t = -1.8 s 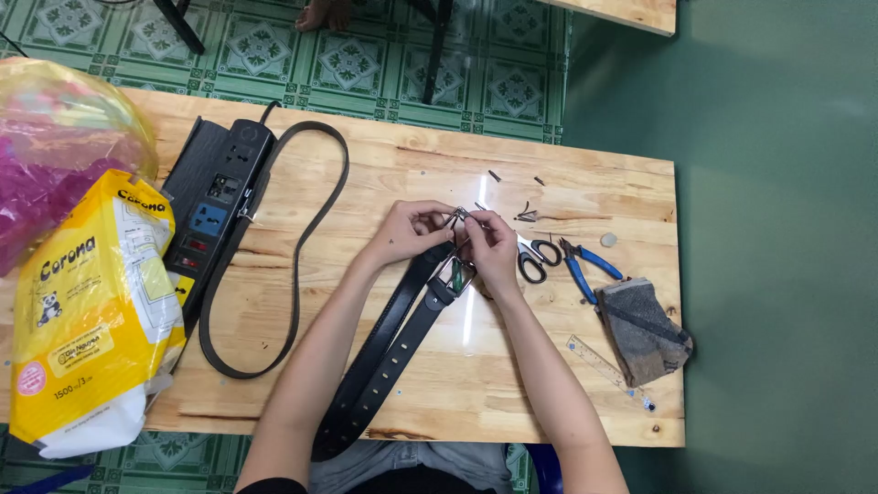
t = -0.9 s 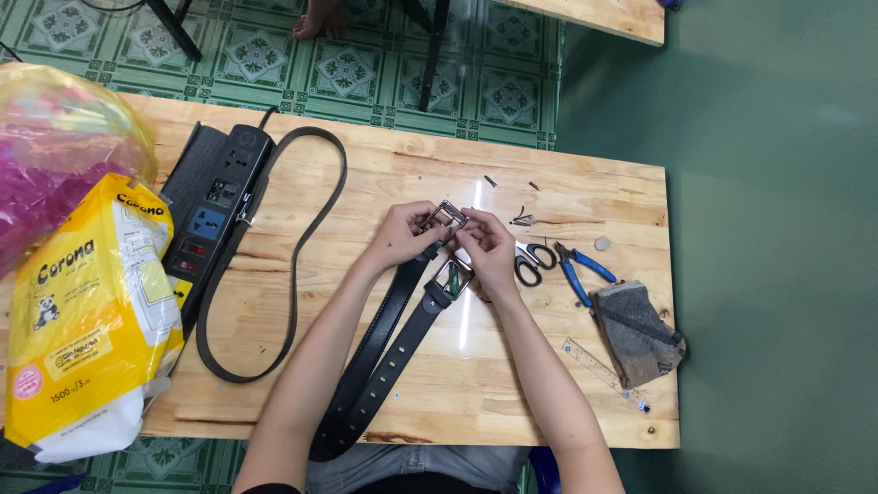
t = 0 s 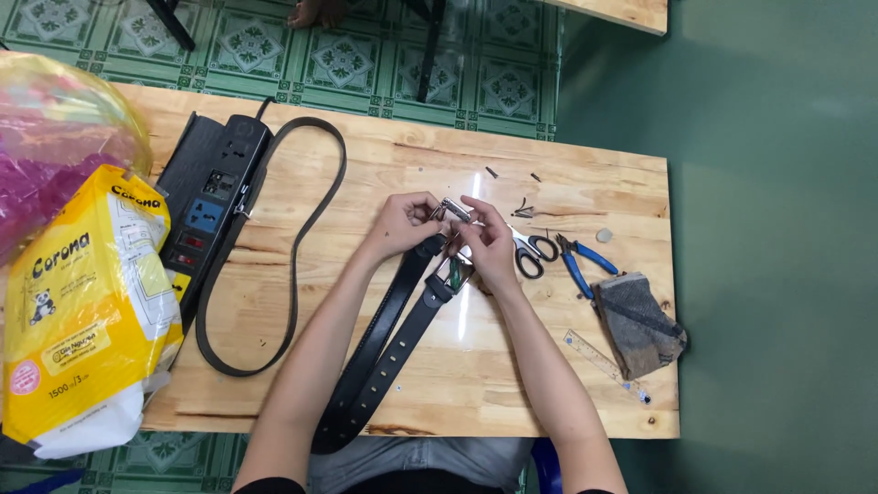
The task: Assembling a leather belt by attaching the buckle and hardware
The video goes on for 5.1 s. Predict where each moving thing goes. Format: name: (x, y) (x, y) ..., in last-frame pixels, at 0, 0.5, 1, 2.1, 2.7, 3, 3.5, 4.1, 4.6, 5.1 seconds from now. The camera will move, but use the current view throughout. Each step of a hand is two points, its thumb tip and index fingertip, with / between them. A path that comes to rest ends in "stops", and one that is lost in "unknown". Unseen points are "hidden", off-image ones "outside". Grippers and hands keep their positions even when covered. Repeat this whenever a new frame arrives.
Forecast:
left hand: (444, 227)/(446, 217) (440, 231)/(445, 216) (444, 228)/(448, 213) (451, 238)/(451, 229) (444, 230)/(442, 219) (445, 233)/(449, 208) (450, 231)/(446, 212) (452, 241)/(454, 232) (450, 242)/(447, 236) (450, 234)/(444, 223)
right hand: (460, 225)/(464, 195) (460, 222)/(454, 211) (458, 222)/(454, 216) (457, 221)/(457, 220) (466, 223)/(464, 221) (466, 223)/(465, 224) (464, 224)/(465, 223) (465, 222)/(461, 222) (465, 221)/(459, 220) (471, 218)/(466, 217)

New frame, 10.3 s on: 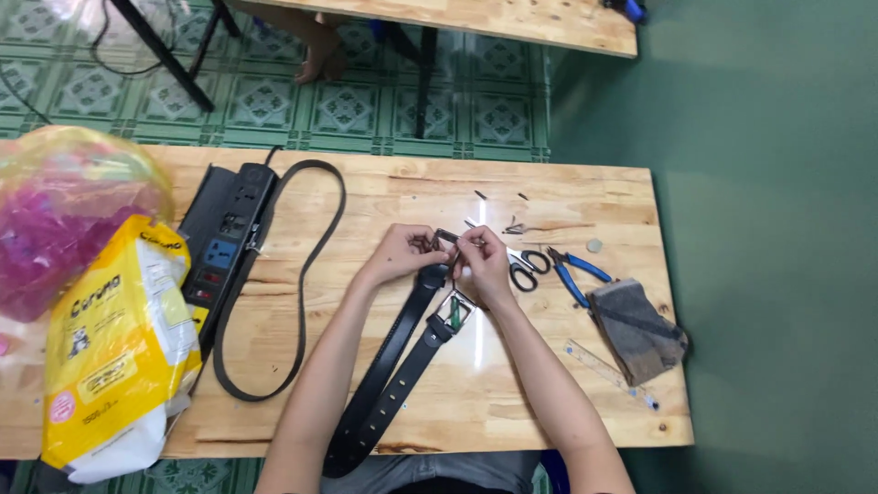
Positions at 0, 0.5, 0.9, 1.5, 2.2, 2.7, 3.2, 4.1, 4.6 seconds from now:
metal belt buckle: (446, 244) (449, 244) (466, 229) (420, 205) (436, 217) (441, 221) (446, 223) stops
left hand: (448, 260)/(442, 252) (448, 262)/(437, 254) (448, 285)/(446, 266) (427, 229)/(416, 207) (435, 240)/(433, 221) (439, 245)/(433, 221) (446, 250)/(441, 223) (451, 246)/(448, 246) (446, 251)/(446, 250)
right hand: (460, 240)/(461, 240) (466, 239)/(462, 240) (490, 226)/(486, 228) (423, 269)/(429, 244) (435, 254)/(442, 244) (444, 246)/(463, 229) (449, 242)/(455, 218) (460, 235)/(467, 221) (461, 234)/(471, 216)

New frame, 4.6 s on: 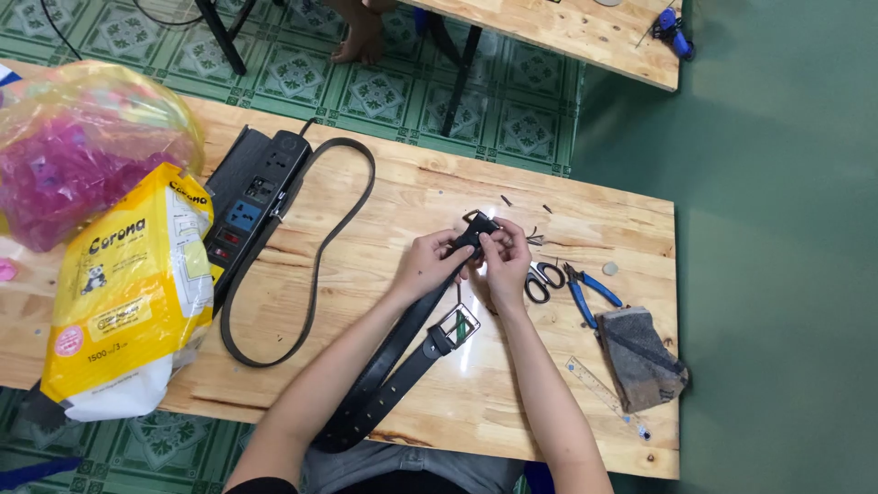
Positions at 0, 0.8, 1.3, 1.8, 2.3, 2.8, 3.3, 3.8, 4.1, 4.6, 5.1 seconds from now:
black leather belt: (397, 339) (394, 342) (395, 340) (393, 341) (396, 342) (402, 332) (396, 327) (391, 330) (390, 334) (378, 328) (377, 325)
metal belt buckle: (479, 220) (477, 218) (473, 219) (476, 218) (476, 221) (458, 212) (455, 210) (457, 208) (457, 210) (441, 199) (435, 196)
green-handled screwdriver: (460, 317) (460, 317) (460, 317) (460, 317) (460, 317) (460, 317) (460, 317) (460, 317) (460, 317) (452, 287) (444, 258)
left hand: (470, 250)/(470, 249) (468, 244)/(468, 241) (465, 244)/(462, 231) (467, 242)/(462, 218) (469, 244)/(462, 215) (456, 234)/(450, 224) (452, 232)/(446, 221) (455, 232)/(449, 221) (454, 234)/(448, 224) (440, 220)/(431, 210) (438, 219)/(429, 210)
right hand: (484, 236)/(497, 219) (482, 239)/(492, 217) (476, 240)/(490, 216) (477, 240)/(492, 218) (478, 242)/(492, 220) (483, 244)/(490, 226) (473, 256)/(468, 257) (428, 339)/(439, 322) (429, 362)/(433, 336) (426, 292)/(434, 261) (421, 285)/(444, 247)

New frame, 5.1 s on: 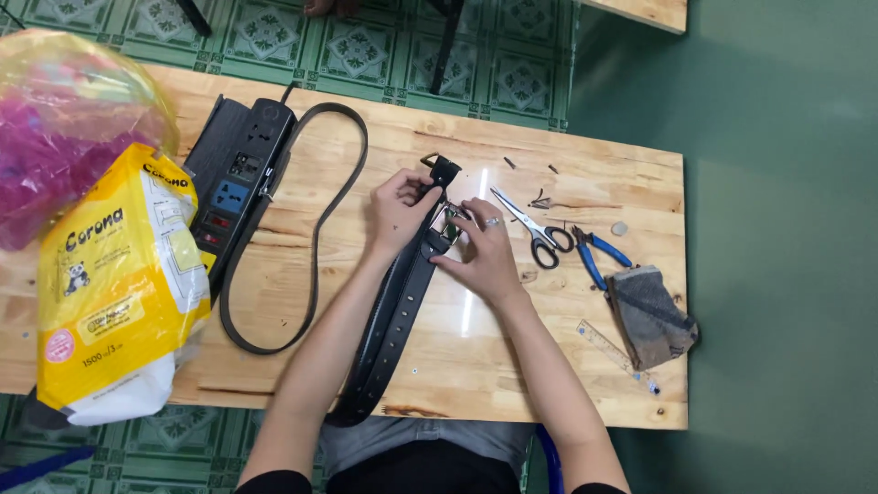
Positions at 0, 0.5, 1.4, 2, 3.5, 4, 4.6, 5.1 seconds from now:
metal belt buckle: (436, 163) (447, 166) (463, 194) (431, 170) (466, 181) (465, 184) (464, 185) (457, 187)
green-handled screwdriver: (451, 231) (461, 234) (458, 239) (456, 244) (493, 221) (489, 230) stops
left hand: (440, 188)/(431, 180) (444, 192)/(436, 183) (448, 212)/(441, 202) (415, 183)/(402, 178) (457, 207)/(460, 179) (458, 210)/(460, 183) (458, 213)/(462, 190) (460, 211)/(471, 197)
right hand: (428, 260)/(450, 219) (460, 236)/(471, 227) (463, 234)/(465, 232) (438, 254)/(438, 243) (503, 224)/(485, 218) (474, 228)/(472, 216) (480, 222)/(471, 213) (481, 223)/(475, 213)

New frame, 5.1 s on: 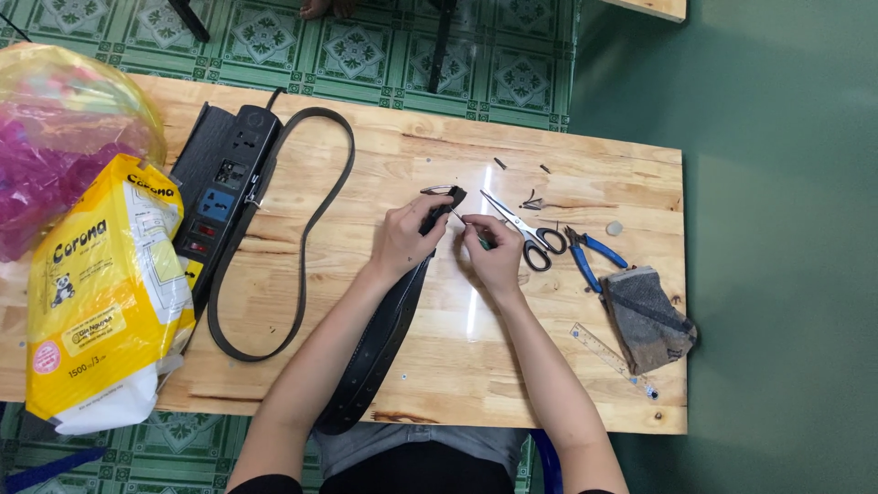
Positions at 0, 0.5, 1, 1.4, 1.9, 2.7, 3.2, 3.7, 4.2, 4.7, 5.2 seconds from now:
right hand: (467, 227)/(461, 217) (465, 226)/(456, 222) (463, 230)/(458, 221) (472, 232)/(468, 221) (477, 235)/(479, 221) (477, 235)/(488, 214) (482, 241)/(489, 219) (483, 238)/(487, 219) (469, 245)/(476, 224) (467, 242)/(477, 223) (471, 238)/(474, 225)

